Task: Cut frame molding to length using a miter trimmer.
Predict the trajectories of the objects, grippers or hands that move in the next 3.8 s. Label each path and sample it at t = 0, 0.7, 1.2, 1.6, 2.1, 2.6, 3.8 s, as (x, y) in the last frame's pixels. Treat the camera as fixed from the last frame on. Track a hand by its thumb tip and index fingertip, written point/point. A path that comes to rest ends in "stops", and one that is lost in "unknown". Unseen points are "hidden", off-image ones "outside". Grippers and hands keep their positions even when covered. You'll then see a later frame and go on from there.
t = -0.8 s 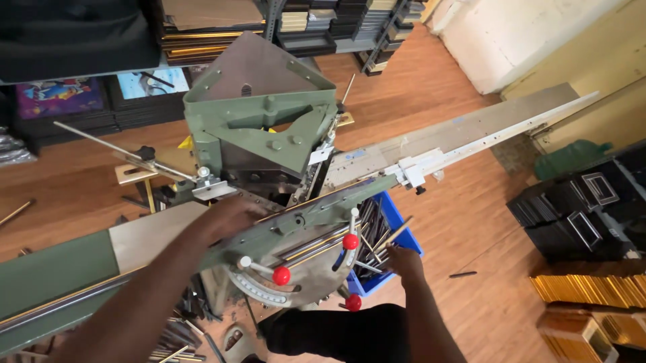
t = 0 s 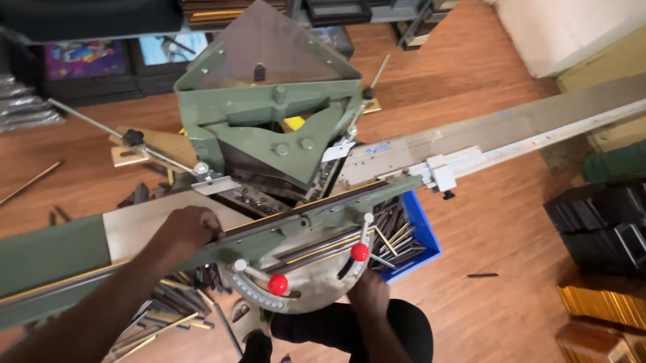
long black and gold molding strip: (172, 250) (167, 249) (162, 243) (163, 243) (162, 245) (159, 246) (144, 242)
short dark molding piece: hidden hidden hidden hidden hidden (350, 190) (464, 234)
trimmer feed lever with red knob: (366, 292) (372, 289) (379, 262) (376, 274) (384, 250) (360, 300) (361, 301)
green triangular cutter head: (275, 136) (286, 155) (288, 144) (286, 148) (286, 150) (282, 139) (280, 115)
left hand: (211, 236)/(216, 234) (211, 233)/(214, 236) (209, 226)/(209, 230) (209, 229)/(212, 230) (209, 229)/(212, 231) (214, 229)/(212, 229) (227, 217)/(229, 213)
right hand: (349, 276)/(357, 278) (342, 279)/(359, 275) (362, 252)/(368, 245) (359, 261)/(368, 258) (366, 245)/(374, 239) (343, 277)/(355, 278) (414, 235)/(415, 244)

